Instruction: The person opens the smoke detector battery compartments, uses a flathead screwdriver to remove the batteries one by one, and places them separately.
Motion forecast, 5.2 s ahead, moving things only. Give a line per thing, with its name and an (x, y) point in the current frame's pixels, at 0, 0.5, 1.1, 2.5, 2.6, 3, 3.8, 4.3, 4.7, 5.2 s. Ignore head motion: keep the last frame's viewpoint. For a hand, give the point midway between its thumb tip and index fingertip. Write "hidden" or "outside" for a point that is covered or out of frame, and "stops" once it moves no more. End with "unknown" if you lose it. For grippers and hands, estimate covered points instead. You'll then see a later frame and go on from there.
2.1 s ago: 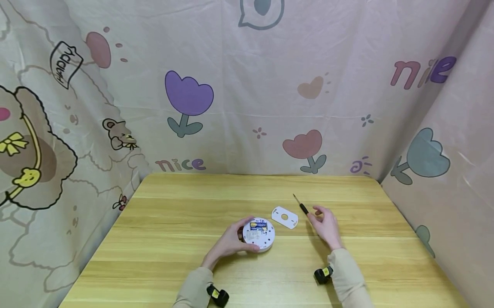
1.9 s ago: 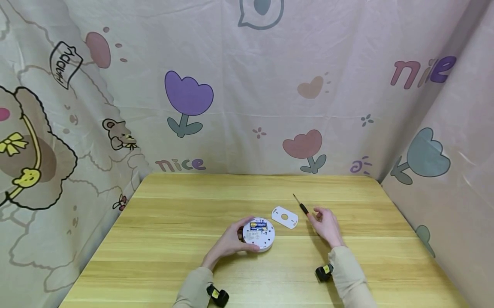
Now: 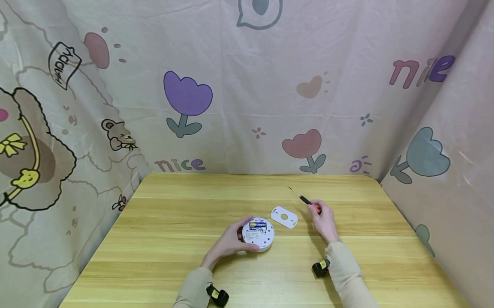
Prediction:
orange and black screwdriver: (308, 203) (306, 204) (303, 207) (293, 213) (292, 214) (290, 220) (284, 219) (279, 220) stops
left hand: (251, 234) (251, 234) (251, 234) (251, 234) (251, 234) (251, 233) (247, 226) stops
right hand: (306, 206) (302, 205) (299, 207) (289, 217) (289, 218) (286, 223) (280, 224) (276, 222) stops

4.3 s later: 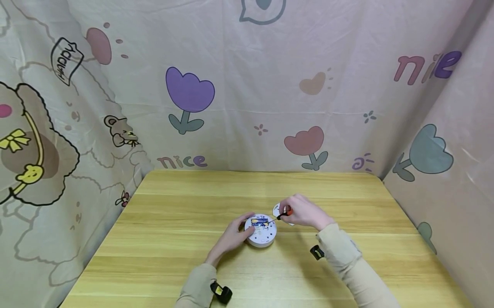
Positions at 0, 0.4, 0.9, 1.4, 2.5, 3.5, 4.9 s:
orange and black screwdriver: (281, 216) (278, 216) (279, 216) (280, 216) (288, 218) (292, 223) (295, 223)
right hand: (278, 219) (276, 219) (278, 219) (279, 219) (285, 221) (289, 226) (292, 226)

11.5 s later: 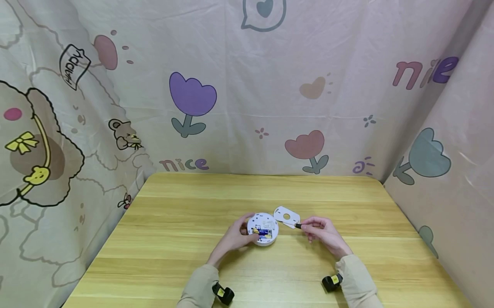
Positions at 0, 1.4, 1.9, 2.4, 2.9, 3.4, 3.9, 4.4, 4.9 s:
orange and black screwdriver: (301, 227) (291, 221) (285, 221) (281, 223) (279, 223) (281, 222) (284, 221) (288, 222) (291, 223)
right hand: (298, 230) (288, 225) (284, 224) (279, 226) (275, 226) (279, 224) (282, 224) (285, 225) (287, 226)

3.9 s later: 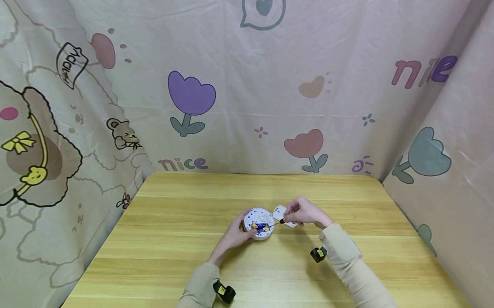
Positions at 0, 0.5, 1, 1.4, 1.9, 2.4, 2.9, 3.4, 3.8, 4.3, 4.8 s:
orange and black screwdriver: (284, 221) (287, 222) (290, 222) (291, 223) (293, 222) (293, 222) (294, 220) (294, 219) (296, 216) (299, 213) (306, 210)
right hand: (281, 223) (284, 224) (286, 225) (287, 226) (289, 226) (289, 225) (290, 222) (291, 221) (292, 219) (295, 215) (303, 212)

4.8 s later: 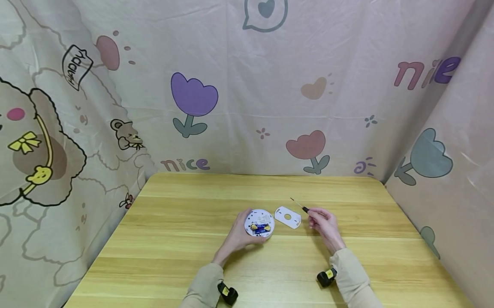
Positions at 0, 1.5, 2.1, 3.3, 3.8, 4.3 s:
orange and black screwdriver: (308, 211) (315, 214) stops
right hand: (304, 213) (311, 216) (314, 217) (309, 209) (297, 211) (281, 219)

